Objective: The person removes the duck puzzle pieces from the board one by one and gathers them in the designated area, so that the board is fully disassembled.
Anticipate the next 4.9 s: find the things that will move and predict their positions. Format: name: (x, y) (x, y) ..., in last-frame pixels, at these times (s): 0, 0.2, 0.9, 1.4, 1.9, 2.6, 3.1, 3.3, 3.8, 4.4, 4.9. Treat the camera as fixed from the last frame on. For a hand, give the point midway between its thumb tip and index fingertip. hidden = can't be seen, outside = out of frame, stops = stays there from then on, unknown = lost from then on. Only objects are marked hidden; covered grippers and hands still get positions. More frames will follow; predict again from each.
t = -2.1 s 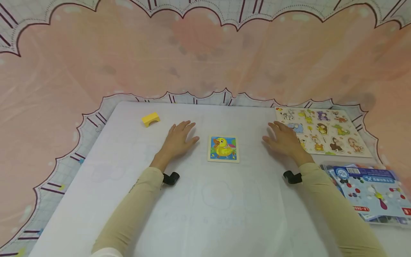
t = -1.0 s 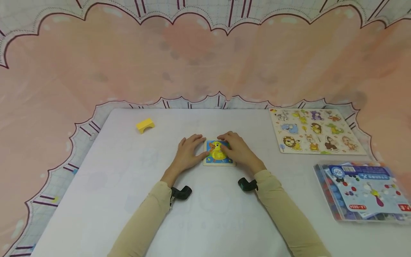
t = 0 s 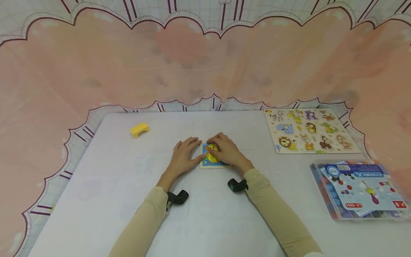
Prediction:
blue puzzle piece with orange beak: (207, 148) (207, 148) (207, 147) (212, 145) (221, 143) (233, 142) (235, 143) (235, 144) (235, 144) hidden hidden
right hand: (203, 147) (204, 147) (204, 144) (209, 141) (218, 139) (230, 138) (233, 139) (233, 140) (230, 143) (227, 139) (207, 146)

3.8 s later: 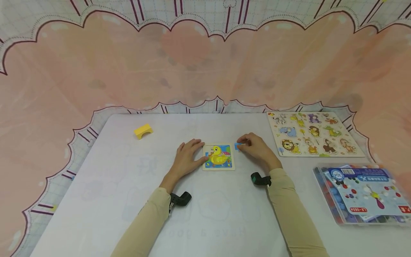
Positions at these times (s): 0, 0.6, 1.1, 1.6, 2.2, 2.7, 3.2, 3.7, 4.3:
right hand: (233, 144) (230, 141) (210, 148) (210, 150) (210, 150) (211, 150) (211, 150) (211, 146) (215, 143)

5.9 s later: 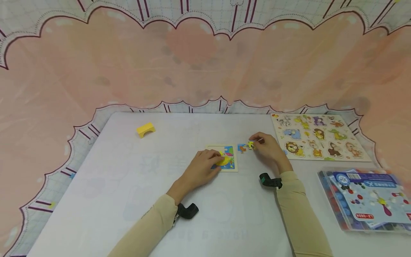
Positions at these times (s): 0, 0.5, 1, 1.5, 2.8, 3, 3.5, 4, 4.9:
right hand: (249, 141) (250, 142) (249, 142) (248, 141) (223, 151) (224, 151) (223, 149) (224, 144) (225, 145)

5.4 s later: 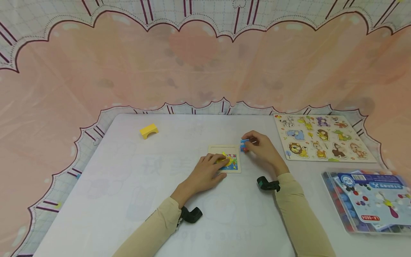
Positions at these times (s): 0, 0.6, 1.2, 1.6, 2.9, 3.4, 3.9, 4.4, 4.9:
blue corner puzzle piece with pink and green: (245, 145) (259, 142) (266, 147) (267, 148) hidden (268, 149) stops
left hand: (224, 167) (224, 167) (224, 167) (223, 167) (206, 155) stops
right hand: (239, 141) (254, 139) (262, 143) (264, 145) (239, 146) (217, 155) stops

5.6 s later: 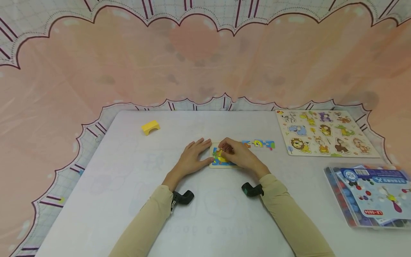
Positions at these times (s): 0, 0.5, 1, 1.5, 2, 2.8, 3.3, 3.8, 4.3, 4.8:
blue and yellow edge puzzle piece: (217, 153) (217, 152) (217, 152) (223, 151) (233, 153) (244, 153) (248, 154) stops
right hand: (216, 151) (216, 149) (216, 150) (222, 149) (232, 150) (243, 151) (248, 152) stops

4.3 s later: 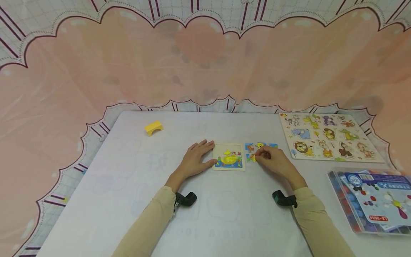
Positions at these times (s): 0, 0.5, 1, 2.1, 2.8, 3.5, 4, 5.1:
yellow duck body puzzle piece: (229, 156) (229, 156) (229, 156) (229, 156) (230, 155) (230, 155) (230, 155) (252, 151)
right hand: (252, 157) (250, 155) (241, 153) (228, 155) (228, 155) (228, 152) (227, 154) (250, 147)

